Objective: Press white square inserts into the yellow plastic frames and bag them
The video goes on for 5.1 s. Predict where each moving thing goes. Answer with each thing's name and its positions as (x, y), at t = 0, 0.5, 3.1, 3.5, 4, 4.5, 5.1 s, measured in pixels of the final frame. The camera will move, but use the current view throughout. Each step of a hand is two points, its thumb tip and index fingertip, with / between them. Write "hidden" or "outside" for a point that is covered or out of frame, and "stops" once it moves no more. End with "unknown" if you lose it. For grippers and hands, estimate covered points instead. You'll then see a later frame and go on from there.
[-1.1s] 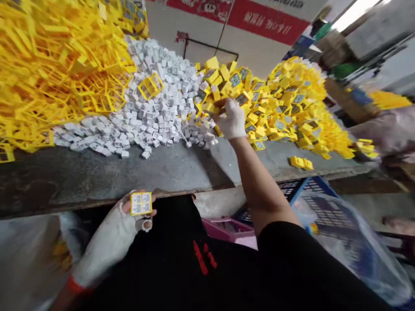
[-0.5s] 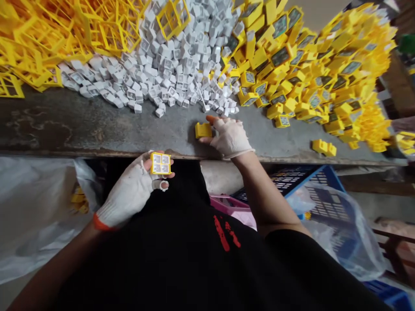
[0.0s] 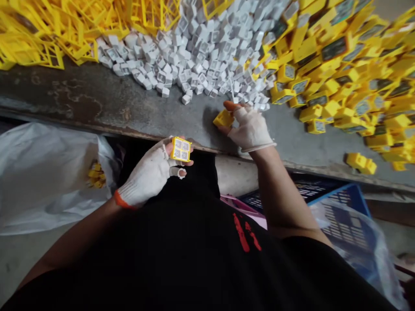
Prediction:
yellow plastic housing: (224, 120) (190, 148) hidden hidden hidden hidden hidden
yellow four-slot frame: hidden hidden (196, 17) (170, 149) (155, 141) stops
white square insert: hidden hidden hidden (184, 95) (184, 110) (182, 113) (155, 132)
left hand: (176, 143)/(179, 141) (178, 143)/(182, 135) (101, 132)/(109, 124) (164, 138)/(170, 137) (148, 129)/(157, 132) (152, 131)/(160, 129) (149, 131)/(156, 134)
right hand: (220, 128)/(221, 106) (189, 164)/(179, 137) outside/(209, 4) (180, 130)/(174, 129) (184, 107)/(183, 109) (186, 120)/(185, 110) (164, 146)/(160, 142)

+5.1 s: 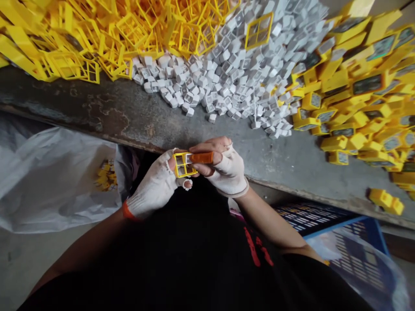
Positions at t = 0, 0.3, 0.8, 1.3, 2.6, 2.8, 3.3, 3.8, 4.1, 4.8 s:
yellow four-slot frame: (185, 164) (170, 157) (179, 155) (191, 158) (192, 172) (190, 175) (177, 161) (195, 162) (206, 168) (218, 150)
white square insert: (188, 159) (169, 150) (178, 149) (195, 153) hidden hidden (180, 157) (201, 160) (219, 167) (237, 144)
white square insert: (190, 111) (189, 112) (191, 152) (202, 166) (190, 173) (187, 176) (173, 165) (194, 171) (217, 181) (239, 152)
white square insert: hidden hidden hidden hidden hidden hidden (173, 156) (190, 158) (203, 165) (214, 145)
white square insert: hidden hidden hidden hidden hidden hidden (195, 117) (201, 167) (209, 171) (221, 154)
left hand: (180, 156)/(182, 154) (166, 149)/(170, 148) (179, 156)/(173, 141) (194, 163)/(185, 144) (195, 161)/(197, 161) (191, 167)/(194, 165) (176, 153)/(179, 153) (187, 149)/(195, 155) (209, 162)/(203, 156) (222, 138)/(217, 140)
right hand: (190, 168)/(185, 162) (194, 115)/(189, 109) (193, 158)/(188, 150) (201, 171)/(193, 164) (197, 169)/(181, 166) (198, 168)/(184, 165) (190, 113)/(193, 114) (208, 156)/(200, 154) (212, 176)/(204, 170) (304, 91)/(296, 82)

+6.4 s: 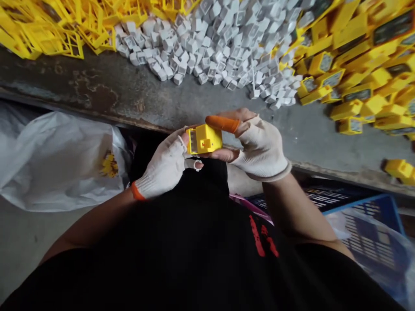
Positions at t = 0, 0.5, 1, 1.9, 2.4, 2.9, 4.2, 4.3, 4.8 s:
yellow plastic housing: (208, 138) (204, 142) (195, 145) hidden hidden hidden hidden hidden hidden
yellow four-slot frame: hidden hidden hidden hidden hidden hidden (237, 121) (234, 117) (222, 109)
left hand: (194, 128)/(196, 131) (195, 133)/(199, 134) (200, 152)/(195, 136) unknown
right hand: (205, 162)/(201, 124) (204, 163)/(200, 134) (191, 166)/(191, 130) unknown

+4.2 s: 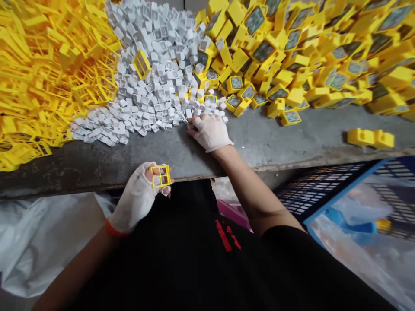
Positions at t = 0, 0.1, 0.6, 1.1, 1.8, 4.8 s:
yellow four-slot frame: (160, 176) (161, 171) (153, 166) (145, 172) (140, 174) (161, 180)
white square insert: hidden hidden (184, 136) (155, 176) (138, 178) (156, 183)
left hand: (158, 171)/(155, 172) (158, 161)/(155, 165) (146, 159)/(149, 160) (138, 167)/(148, 162) (131, 169)/(139, 165) (159, 182)/(166, 167)
right hand: (192, 130)/(191, 122) (190, 131)/(188, 126) (195, 141)/(189, 136) (152, 177)/(153, 174) (190, 120)/(193, 118) unknown

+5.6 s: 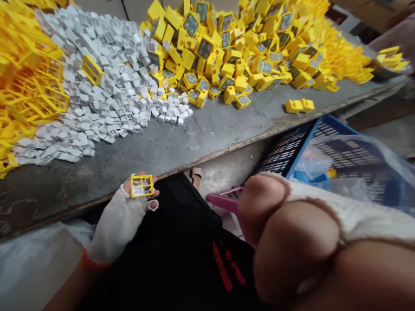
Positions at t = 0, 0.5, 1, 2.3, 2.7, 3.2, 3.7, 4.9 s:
yellow four-slot frame: (142, 185) (126, 176) (119, 179) (119, 186) (121, 187) (126, 199) (129, 199) (125, 203)
white square insert: (137, 190) (121, 180) (115, 185) (115, 192) (118, 193) (123, 206) (126, 206) (123, 209)
white square insert: hidden hidden hidden (162, 152) (163, 153) (138, 190) (130, 194) (124, 198)
white square insert: hidden hidden hidden (151, 165) (151, 165) (151, 165) (158, 163) (129, 205)
white square insert: hidden hidden hidden (138, 173) (138, 173) (138, 173) (138, 173) (151, 170)
yellow plastic housing: hidden (203, 96) (208, 109) stops
left hand: (141, 186)/(142, 178) (122, 169)/(125, 165) (112, 172)/(120, 171) (112, 179)/(119, 176) (113, 180)/(122, 177) (115, 197)/(126, 189) (121, 191)/(128, 191) (116, 199)/(118, 196)

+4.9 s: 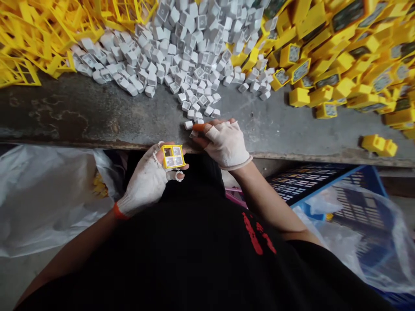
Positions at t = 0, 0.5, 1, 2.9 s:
yellow four-slot frame: (173, 156) (186, 175) hidden (177, 157)
white square insert: (169, 162) (187, 180) hidden hidden
white square insert: (178, 161) (193, 173) hidden hidden
white square insert: (194, 134) (180, 172) hidden hidden
left hand: (167, 149)/(166, 146) (184, 154)/(191, 167) unknown
right hand: (194, 135)/(191, 129) (181, 169)/(181, 169) (199, 144)/(191, 142) (181, 171)/(177, 143)

